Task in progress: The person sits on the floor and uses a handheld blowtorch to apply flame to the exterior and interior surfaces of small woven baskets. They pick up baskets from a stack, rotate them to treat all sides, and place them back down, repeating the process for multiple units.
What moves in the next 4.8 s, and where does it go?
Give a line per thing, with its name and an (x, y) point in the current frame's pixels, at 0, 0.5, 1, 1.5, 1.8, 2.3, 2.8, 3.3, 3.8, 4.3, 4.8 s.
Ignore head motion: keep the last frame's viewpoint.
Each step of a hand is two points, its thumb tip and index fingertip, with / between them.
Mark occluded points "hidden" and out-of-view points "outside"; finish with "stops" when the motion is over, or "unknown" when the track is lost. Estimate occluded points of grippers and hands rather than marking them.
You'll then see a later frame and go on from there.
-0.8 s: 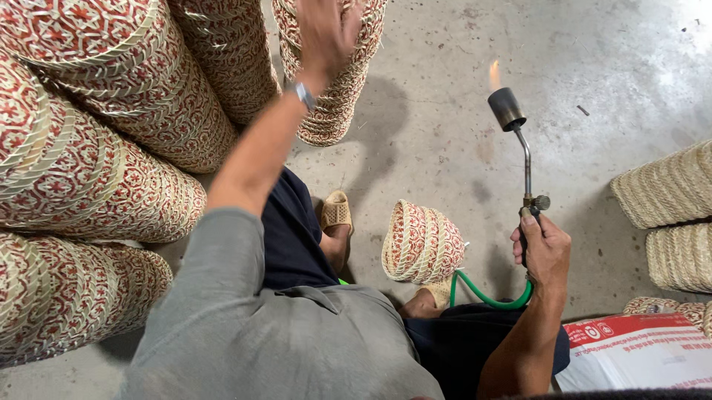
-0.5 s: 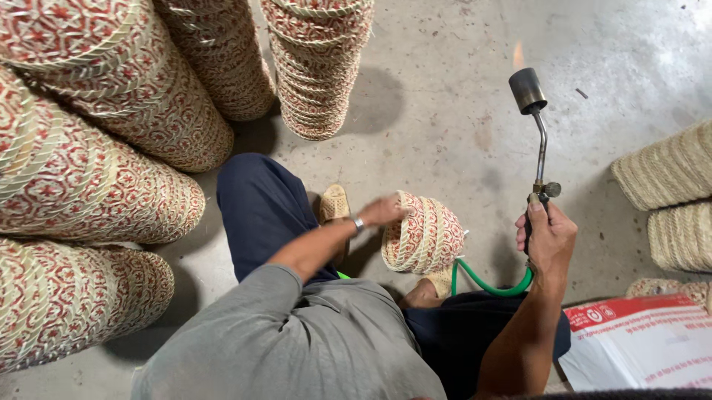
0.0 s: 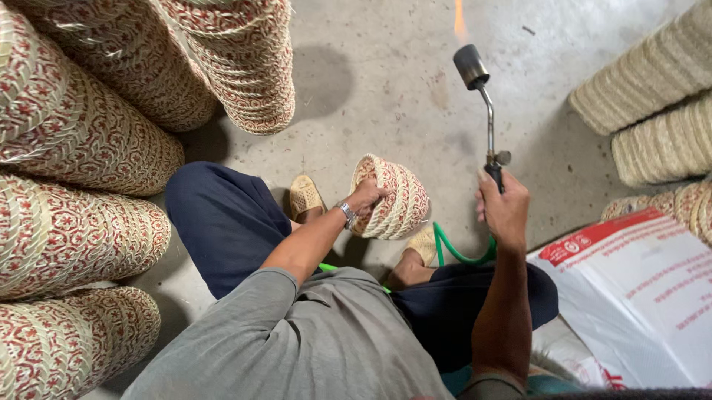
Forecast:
gas blowtorch with green hose: (491, 136) (476, 139) (435, 144) (439, 147) (448, 153) (465, 153) (452, 144) (473, 138) (478, 138) (469, 144) (451, 163)
short stack of red-patterned woven baskets: (390, 198) (394, 199) (390, 184) (412, 174) (418, 177) (400, 203) stops
red-patterned woven basket with white loop: hidden hidden (360, 188) (374, 175) (380, 175) (405, 137) (357, 96) (348, 96) (342, 84) (345, 74) (346, 67)
left hand: (392, 191)/(390, 190) (393, 198)/(384, 190) (388, 173)/(378, 181) (405, 173)/(394, 182) (408, 180)/(393, 188) (385, 156)/(387, 151) (328, 82)/(333, 88) (297, 69)/(301, 84) (278, 68)/(290, 54) (287, 74)/(311, 63) (291, 69)/(305, 58)
right hand: (482, 174)/(479, 186) (469, 175)/(470, 187) (412, 175)/(428, 178) (409, 174)/(435, 179) (418, 177)/(439, 186) (444, 180)/(447, 190) (475, 181)/(482, 199) (496, 178)/(500, 200) (500, 180)/(503, 205) (490, 185)/(490, 205) (476, 193)/(481, 213)

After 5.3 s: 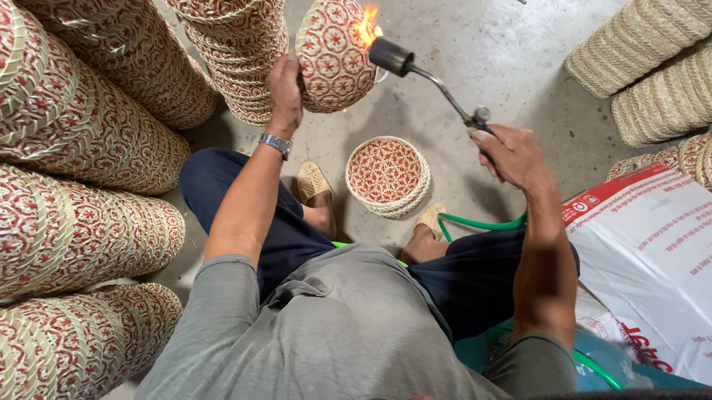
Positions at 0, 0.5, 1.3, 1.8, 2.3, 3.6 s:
gas blowtorch with green hose: (451, 98) (453, 122) (452, 126) (466, 102) (442, 74) (428, 104)
red-patterned woven basket with white loop: (336, 54) (337, 52) (336, 44) (345, 70) (359, 70) (382, 85)
left hand: (290, 55)/(307, 61) (291, 52)/(305, 46) (283, 48)/(301, 39) (348, 98)/(344, 89) (364, 128)/(363, 129) (343, 109)/(345, 103)
right hand: (476, 132)/(479, 153) (481, 152)/(491, 176) (483, 152)/(490, 174) (494, 129)/(503, 155) (460, 111)/(469, 131) (451, 139)/(454, 153)

